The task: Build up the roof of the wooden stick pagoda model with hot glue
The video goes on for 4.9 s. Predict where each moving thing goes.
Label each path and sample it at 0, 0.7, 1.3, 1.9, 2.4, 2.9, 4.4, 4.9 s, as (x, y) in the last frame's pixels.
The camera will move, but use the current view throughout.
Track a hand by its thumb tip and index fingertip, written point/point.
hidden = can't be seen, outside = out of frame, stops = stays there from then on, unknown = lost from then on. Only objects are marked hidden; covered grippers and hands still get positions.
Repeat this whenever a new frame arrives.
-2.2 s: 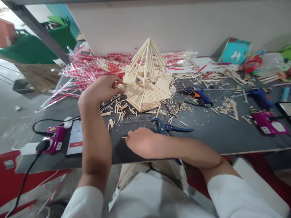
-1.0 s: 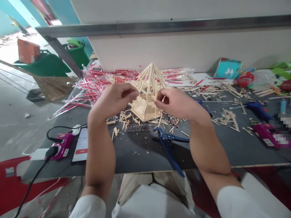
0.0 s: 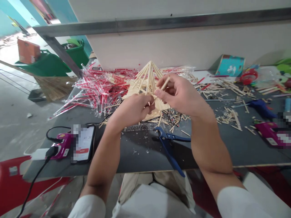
short wooden stick: (165, 84) (154, 96) (156, 87) (154, 95) (153, 97) hidden (151, 98) hidden
short wooden stick: (148, 101) (146, 83) hidden hidden hidden hidden hidden hidden
left hand: (153, 107)/(151, 112) (152, 90)/(151, 91) (156, 89)/(152, 94) (156, 96)/(154, 101) (154, 100)/(150, 110) unknown
right hand: (154, 93)/(159, 91) (157, 105)/(157, 104) (158, 85)/(160, 84) (153, 85)/(157, 87) (160, 85)/(161, 84) (159, 82)/(161, 76) (153, 84)/(160, 74) (152, 89)/(159, 71)

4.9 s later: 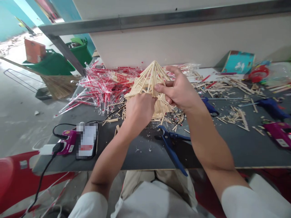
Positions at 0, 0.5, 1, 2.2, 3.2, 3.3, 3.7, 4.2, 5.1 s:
left hand: (155, 98)/(150, 107) (155, 98)/(151, 106) (155, 98)/(150, 107) (155, 100)/(150, 107) (154, 103)/(152, 100) (154, 101)/(151, 99) (155, 99)/(151, 97) (155, 99)/(157, 102) (155, 99)/(159, 105)

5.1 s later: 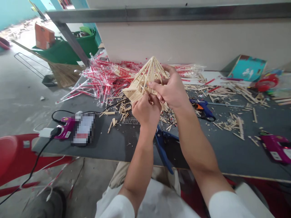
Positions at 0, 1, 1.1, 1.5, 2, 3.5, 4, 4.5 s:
left hand: (151, 96)/(154, 102) (146, 100)/(150, 105) (144, 105)/(150, 106) (144, 123)/(147, 121) (147, 121)/(148, 121) (147, 124)/(147, 126) (146, 122)/(144, 125) (146, 121)/(145, 123)
right hand: (146, 82)/(158, 68) (152, 77)/(159, 68) (158, 75)/(162, 70) (170, 111)/(171, 112) (154, 120)/(157, 122) (157, 121)/(156, 120) unknown

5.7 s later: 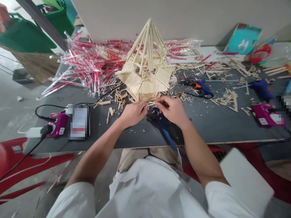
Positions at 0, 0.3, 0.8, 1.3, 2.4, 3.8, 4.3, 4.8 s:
blue cutting pliers: (163, 125) (163, 125) (163, 125) (163, 125) (163, 125) (168, 116) (160, 113) (157, 113)
right hand: (156, 104)/(156, 104) (156, 104)/(156, 104) (155, 103)/(156, 104) (155, 104)/(155, 104) (156, 103)/(155, 104) (171, 124)/(170, 125) (163, 122)/(159, 121) (160, 122)/(156, 119)

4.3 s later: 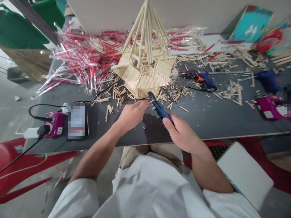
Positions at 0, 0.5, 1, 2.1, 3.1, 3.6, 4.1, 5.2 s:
blue cutting pliers: (160, 110) (157, 110) (157, 110) (156, 110) (163, 117) (161, 124) (159, 122) (159, 122)
short wooden stick: (150, 102) (149, 102) (148, 102) (148, 102) (147, 100) hidden hidden (127, 34)
left hand: (146, 107)/(149, 105) (145, 106)/(146, 106) (144, 107)/(145, 107) (142, 108)/(146, 106) (145, 103)/(145, 104) (151, 107)/(149, 108) (149, 106)/(148, 107) (129, 34)/(129, 42)
right hand: (163, 119)/(159, 118) (160, 119)/(156, 115) (159, 119)/(154, 114) (159, 118)/(161, 125) (162, 126)/(172, 118) (163, 117)/(168, 109) (166, 105)/(166, 96) (185, 62)/(186, 49)

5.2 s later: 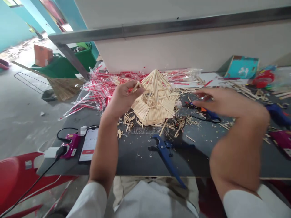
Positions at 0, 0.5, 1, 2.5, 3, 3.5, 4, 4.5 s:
blue glue gun with orange trigger: (207, 111) hidden hidden (217, 61) (182, 84) (187, 82) (193, 71) (191, 78)
short wooden stick: (142, 90) (141, 89) (138, 89) (143, 89) (162, 88) (166, 97) (163, 90) (156, 88)
short wooden stick: (135, 87) (133, 88) (128, 87) (135, 86) (148, 89) (150, 96) (147, 95) (144, 94)
left hand: (143, 90)/(143, 93) (142, 92)/(140, 90) (137, 88)/(138, 92) (145, 91)/(143, 91) (167, 89)/(162, 89) (171, 104)/(162, 84) (164, 100)/(160, 81) (157, 99)/(154, 80)

